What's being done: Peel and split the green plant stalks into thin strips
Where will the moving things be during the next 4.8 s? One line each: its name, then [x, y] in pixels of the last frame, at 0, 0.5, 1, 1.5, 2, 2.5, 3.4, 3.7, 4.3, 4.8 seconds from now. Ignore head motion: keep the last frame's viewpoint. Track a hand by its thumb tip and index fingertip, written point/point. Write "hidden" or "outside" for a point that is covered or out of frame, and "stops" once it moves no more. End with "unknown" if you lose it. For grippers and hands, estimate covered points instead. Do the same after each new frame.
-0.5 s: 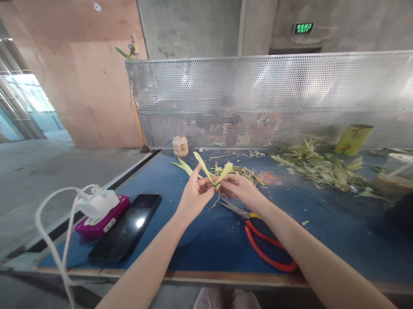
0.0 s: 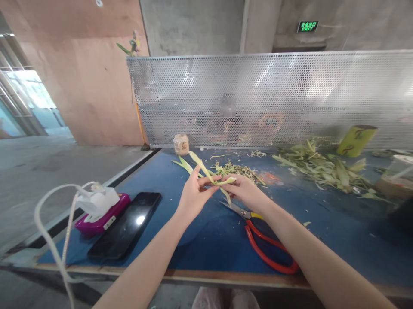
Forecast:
left hand: [221, 185]/[200, 161] [221, 187]/[211, 170] [221, 188]/[202, 166] [221, 188]/[202, 162] [219, 182]/[204, 159] [218, 181]/[205, 161] [218, 187]/[211, 169] [222, 188]/[210, 164] [223, 188]/[218, 169] [220, 187]/[211, 165]
right hand: [219, 184]/[219, 185] [225, 186]/[219, 184] [223, 188]/[220, 192] [223, 184]/[223, 186] [220, 185]/[220, 187] [219, 184]/[221, 182] [227, 188]/[208, 185] [225, 185]/[210, 184] [225, 178]/[221, 156] [226, 180]/[231, 192]

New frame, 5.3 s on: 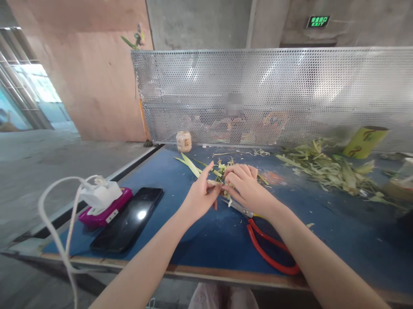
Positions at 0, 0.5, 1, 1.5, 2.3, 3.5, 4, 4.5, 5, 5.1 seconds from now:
pale green leafy stalk: [221, 185] [219, 182] [218, 181] [219, 180] [216, 176] [221, 172] [223, 176] stops
left hand: [223, 186]/[213, 162] [221, 183]/[212, 162] [222, 179]/[213, 163] [220, 177]/[210, 163] [207, 171]/[199, 159] [201, 169]/[197, 159] [211, 171]/[205, 158] [211, 172]/[206, 157] [211, 171]/[203, 156] [207, 168]/[202, 157]
right hand: [225, 185]/[227, 187] [224, 188]/[223, 188] [223, 185]/[215, 167] [227, 180]/[218, 161] [221, 186]/[220, 185] [235, 179]/[237, 187] [223, 183]/[228, 174] [220, 185]/[213, 168] [221, 183]/[211, 174] [221, 185]/[211, 173]

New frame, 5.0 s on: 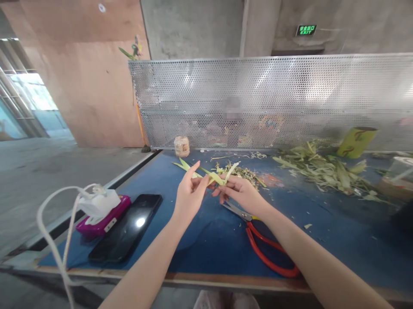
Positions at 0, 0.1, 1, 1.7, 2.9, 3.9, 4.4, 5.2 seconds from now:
left hand: [209, 176]/[201, 161] [205, 173]/[200, 162] [224, 190]/[205, 164] [217, 183]/[201, 161] [218, 182]/[197, 158] [218, 183]/[204, 167] [220, 184]/[209, 168] [218, 183]/[197, 171]
right hand: [219, 187]/[210, 178] [219, 189]/[209, 178] [218, 200]/[224, 165] [216, 193]/[209, 193] [217, 186]/[219, 200] [219, 187]/[220, 192] [220, 187]/[218, 191] [219, 185]/[222, 195]

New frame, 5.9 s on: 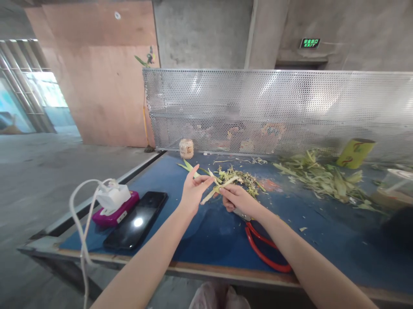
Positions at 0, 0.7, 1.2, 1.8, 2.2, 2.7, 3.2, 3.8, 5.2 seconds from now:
pale green leafy stalk: [217, 187] [222, 189] [223, 185] [220, 189] [219, 191] [224, 193] [220, 192] [222, 192] [226, 186]
left hand: [214, 177]/[199, 165] [226, 194]/[212, 167] [226, 190]/[209, 166] [223, 187]/[206, 167] [229, 198]/[203, 169] [229, 194]/[209, 170] [225, 191]/[201, 166] [226, 188]/[205, 166] [224, 191]/[197, 162]
right hand: [219, 189]/[218, 197] [222, 185]/[219, 181] [228, 179]/[222, 175] [231, 184]/[225, 169] [225, 189]/[222, 190] [230, 180]/[230, 185] [228, 193]/[228, 205] [223, 196]/[223, 200] [225, 185]/[224, 187]

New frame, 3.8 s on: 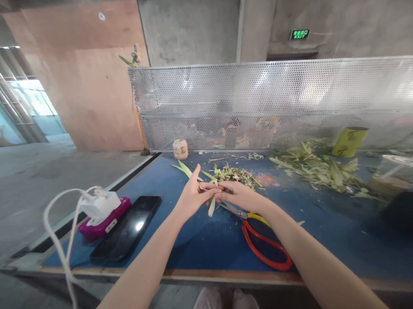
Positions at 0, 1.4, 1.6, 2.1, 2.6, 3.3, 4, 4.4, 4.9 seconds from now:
pale green leafy stalk: [216, 191] [219, 185] [218, 187] [221, 185] [211, 183] [211, 188] [212, 195] [213, 190] [221, 187]
left hand: [219, 187]/[198, 165] [217, 191]/[189, 162] [219, 192]/[194, 164] [221, 197]/[203, 170] [217, 186]/[192, 162] [216, 189]/[188, 164] [219, 196]/[187, 164] [217, 194]/[192, 166] [224, 198]/[199, 171]
right hand: [216, 196]/[217, 200] [218, 184]/[218, 187] [216, 189]/[218, 187] [217, 185]/[217, 188] [217, 186]/[213, 176] [222, 189]/[215, 172] [214, 196]/[212, 201] [215, 189]/[214, 190] [219, 186]/[221, 188]

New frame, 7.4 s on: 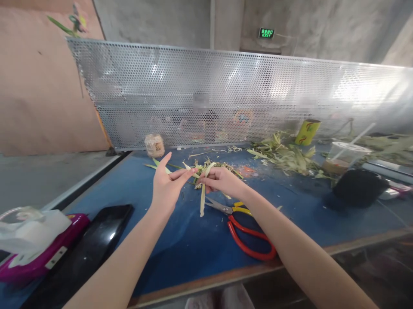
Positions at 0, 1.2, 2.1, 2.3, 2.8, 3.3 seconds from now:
left hand: [194, 170]/[171, 153] [206, 180]/[175, 154] [210, 181]/[184, 153] [204, 179]/[174, 155] [206, 183]/[178, 157] [201, 176]/[175, 156]
right hand: [200, 181]/[198, 184] [204, 171]/[192, 168] [212, 163]/[206, 171] [203, 180]/[203, 175] [214, 181]/[209, 181] [212, 179]/[211, 181]

